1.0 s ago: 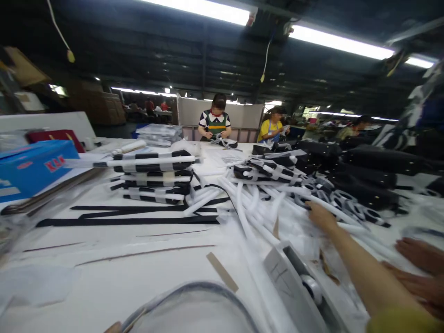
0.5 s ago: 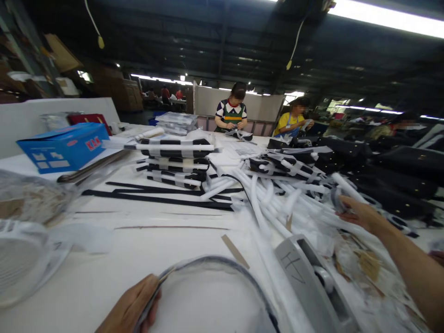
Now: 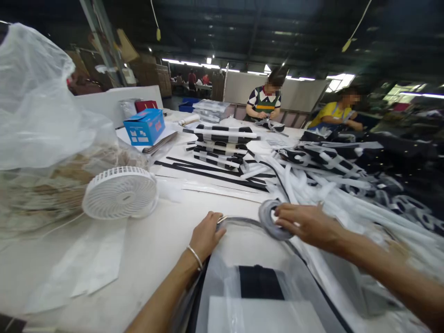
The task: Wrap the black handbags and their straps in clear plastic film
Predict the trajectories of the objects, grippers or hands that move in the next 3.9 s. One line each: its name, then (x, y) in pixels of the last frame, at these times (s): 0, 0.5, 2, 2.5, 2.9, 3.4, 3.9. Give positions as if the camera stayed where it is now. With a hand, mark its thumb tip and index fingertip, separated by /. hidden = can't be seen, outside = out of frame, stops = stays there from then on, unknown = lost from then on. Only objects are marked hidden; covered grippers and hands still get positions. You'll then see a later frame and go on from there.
black handbag wrapped in film: (260, 296) (251, 297) (252, 291) stops
coiled strap in plastic film: (275, 219) (233, 241) (230, 231) stops
brown paper strip: (269, 219) (269, 219) hidden (238, 216) (240, 216) hidden hidden
left hand: (222, 229)/(225, 219) (219, 225)/(227, 214) (224, 203)/(228, 213) (231, 209)/(229, 218) (233, 215)/(230, 220) (230, 217)/(228, 221) (231, 219)/(230, 224)
right hand: (279, 219)/(278, 222) (243, 237)/(243, 229) (258, 204)/(257, 207) (244, 212)/(243, 213) (244, 213)/(244, 217) (273, 205)/(268, 198) (247, 223)/(241, 222)

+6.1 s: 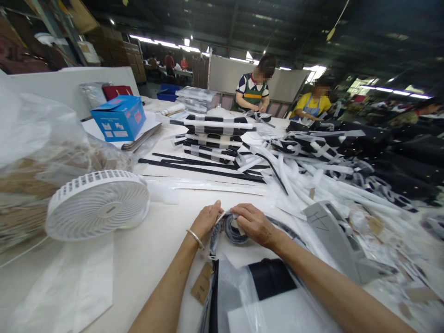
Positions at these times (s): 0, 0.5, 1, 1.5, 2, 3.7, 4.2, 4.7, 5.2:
black handbag wrapped in film: (274, 294) (275, 298) (273, 300) (273, 298) (277, 305) stops
coiled strap in plastic film: (237, 229) (235, 233) (235, 239) (235, 243) (236, 244) (237, 241) (235, 233) stops
brown paper strip: (222, 216) (230, 208) hidden hidden hidden hidden hidden hidden hidden
left hand: (223, 201)/(224, 216) (232, 211)/(228, 216) (229, 217)/(224, 222) (231, 221)/(228, 219) (234, 235)/(238, 224) (231, 228)/(233, 223) (233, 224)/(229, 222) stops
right hand: (240, 220)/(236, 226) (236, 225)/(231, 227) (230, 222)/(228, 222) (232, 227)/(233, 217) (236, 225)/(239, 219) (235, 226)/(230, 229) (387, 251)/(385, 253) (399, 264)/(393, 266) unknown

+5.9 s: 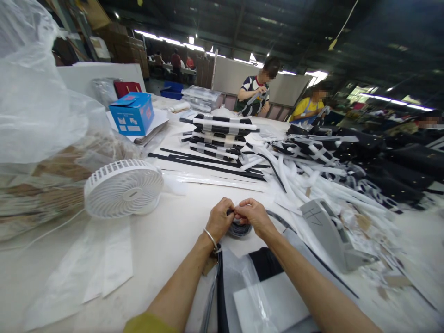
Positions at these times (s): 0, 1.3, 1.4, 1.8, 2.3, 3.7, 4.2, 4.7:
black handbag wrapped in film: (271, 285) (271, 285) (271, 285) (271, 285) (278, 289) (250, 127) (227, 106) (228, 116)
left hand: (232, 213)/(234, 214) (231, 213)/(232, 212) (233, 214)/(233, 209) (220, 198)/(214, 193) (229, 289)/(228, 281) (207, 118)/(202, 116) (216, 98)/(212, 97) (216, 116)/(211, 108)
right hand: (236, 209)/(242, 205) (234, 215)/(235, 211) (233, 214)/(234, 212) (290, 225)/(288, 219) (312, 266)/(314, 271) unknown

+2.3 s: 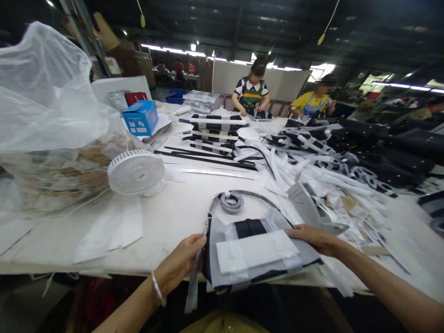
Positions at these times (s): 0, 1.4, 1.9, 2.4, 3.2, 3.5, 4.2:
black handbag wrapped in film: (255, 248) (226, 119) (216, 105) (219, 113) (218, 108) (217, 113) (223, 111)
left hand: (209, 236)/(212, 237) (191, 114)/(189, 113) (206, 99)/(203, 98) (208, 115)/(204, 108) (218, 112)/(211, 105) (218, 118)/(212, 119) (248, 160)/(249, 163)

